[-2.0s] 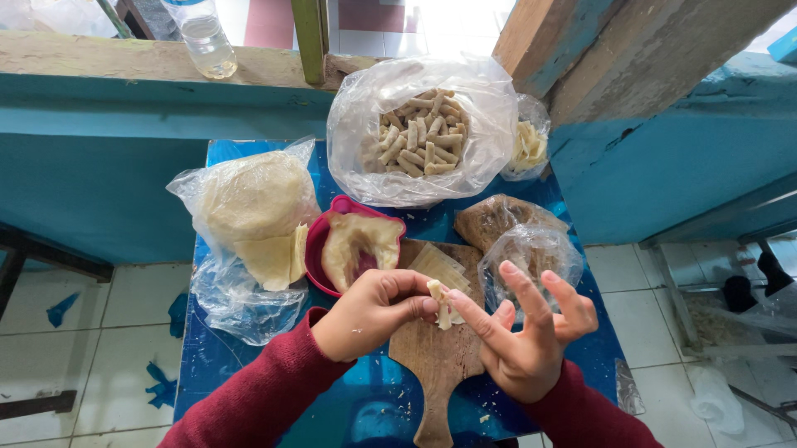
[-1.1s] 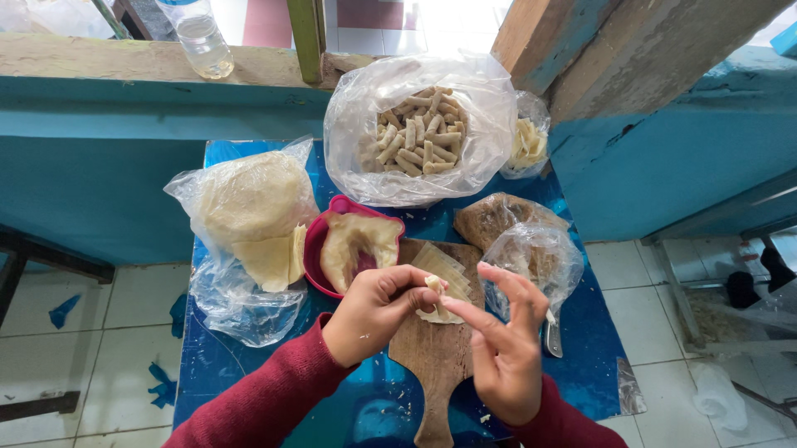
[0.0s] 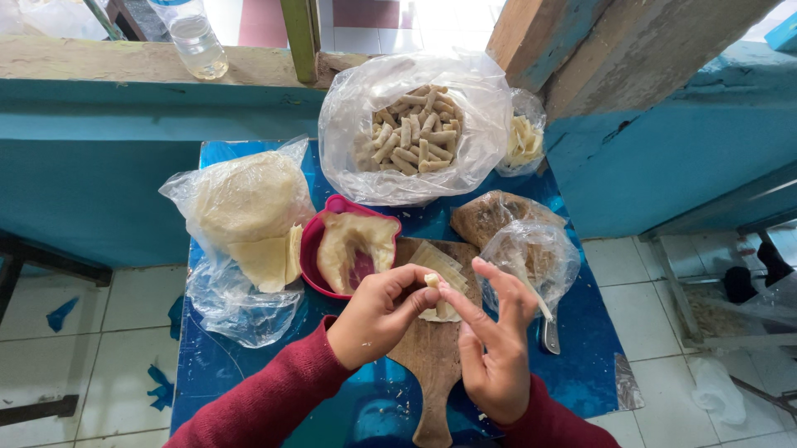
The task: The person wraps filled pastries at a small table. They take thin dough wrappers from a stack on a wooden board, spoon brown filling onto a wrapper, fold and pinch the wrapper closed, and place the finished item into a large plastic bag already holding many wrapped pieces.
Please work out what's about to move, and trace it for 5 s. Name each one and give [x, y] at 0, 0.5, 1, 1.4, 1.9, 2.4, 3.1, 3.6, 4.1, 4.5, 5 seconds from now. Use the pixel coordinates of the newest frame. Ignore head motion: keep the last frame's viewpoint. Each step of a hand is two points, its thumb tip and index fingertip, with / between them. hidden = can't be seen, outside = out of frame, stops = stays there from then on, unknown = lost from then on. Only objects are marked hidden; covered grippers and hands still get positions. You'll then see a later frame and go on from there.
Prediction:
small rolled pastry: [433, 283] [438, 291] [456, 295] [460, 306] [455, 309] [455, 308] [472, 291] hidden hidden hidden hidden
white plastic spoon: [536, 294] [536, 294] [536, 294] [536, 294] [536, 294] [536, 294] [536, 294] [536, 294] [560, 287] [543, 275] [547, 257]
left hand: [438, 294]/[444, 290] [434, 295]/[449, 280] [440, 309]/[446, 277] [451, 316]/[450, 297] [447, 317]/[448, 306] [448, 317]/[450, 306] [460, 302]/[460, 287] [432, 98]/[428, 84] [428, 114]/[430, 118] [432, 275]/[436, 261] [415, 293]/[417, 259]
right hand: [472, 327]/[445, 292] [485, 323]/[463, 309] [469, 306]/[487, 284] [462, 319]/[468, 295] [469, 328]/[470, 309] [470, 327]/[469, 310] [498, 319]/[508, 306] [547, 313]/[567, 297] [532, 318]/[544, 294] [545, 308]/[541, 291] [545, 262]/[548, 257]

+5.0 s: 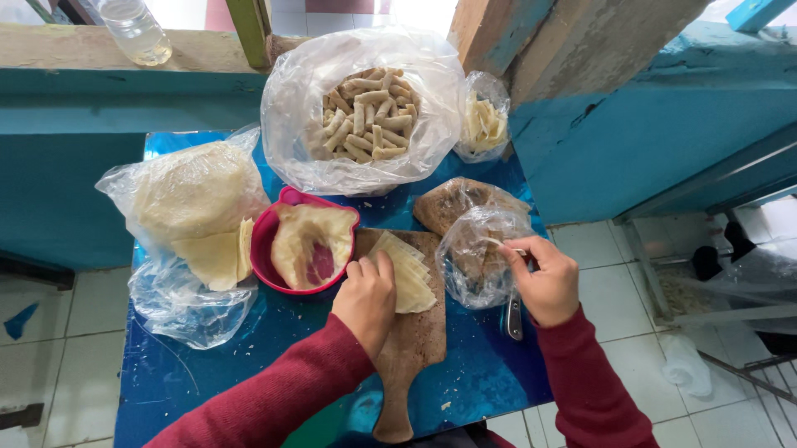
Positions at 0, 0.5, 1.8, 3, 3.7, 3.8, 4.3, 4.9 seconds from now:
white plastic spoon: [498, 244] [505, 242] [415, 327] [501, 253] [489, 278] stops
thin dough wrapper: [411, 286] [413, 287] [393, 324] [400, 324] [404, 327] [406, 326] [402, 322] [401, 321]
stack of thin dough wrappers: [405, 271] [410, 272] [385, 307] [376, 291] stops
left hand: [375, 286]/[376, 251] [390, 273]/[392, 246] [368, 337]/[361, 331] [388, 341]/[388, 323] [386, 339]/[393, 305] [390, 341]/[394, 305] [388, 356]/[397, 332] [395, 344]/[395, 334]
right hand: [504, 249]/[508, 244] [520, 243]/[513, 239] [446, 347]/[441, 337] [509, 282]/[504, 263] [428, 333]/[435, 327] [426, 336]/[434, 325] [425, 332]/[421, 322] [419, 334]/[414, 324]

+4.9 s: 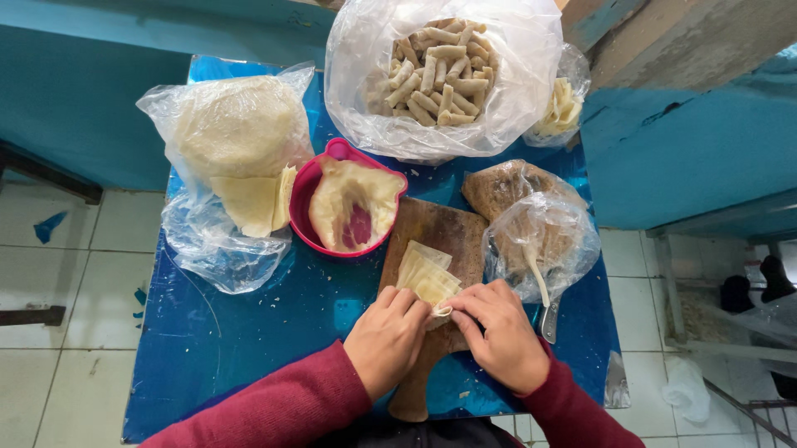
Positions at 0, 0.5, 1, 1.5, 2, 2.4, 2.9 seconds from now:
thin dough wrapper: [436, 302] [436, 295] [432, 297] [430, 291] [430, 289] stops
left hand: [426, 325]/[427, 315] [427, 308]/[422, 299] [417, 320]/[421, 309] [411, 304]/[418, 299] [410, 312]/[419, 299] [410, 312]/[421, 294] [407, 308]/[419, 291]
right hand: [453, 319]/[449, 308] [438, 305]/[450, 306] [446, 313]/[439, 300] [443, 298]/[442, 291] [441, 300]/[438, 293] [442, 293]/[435, 285] [438, 290]/[433, 283]

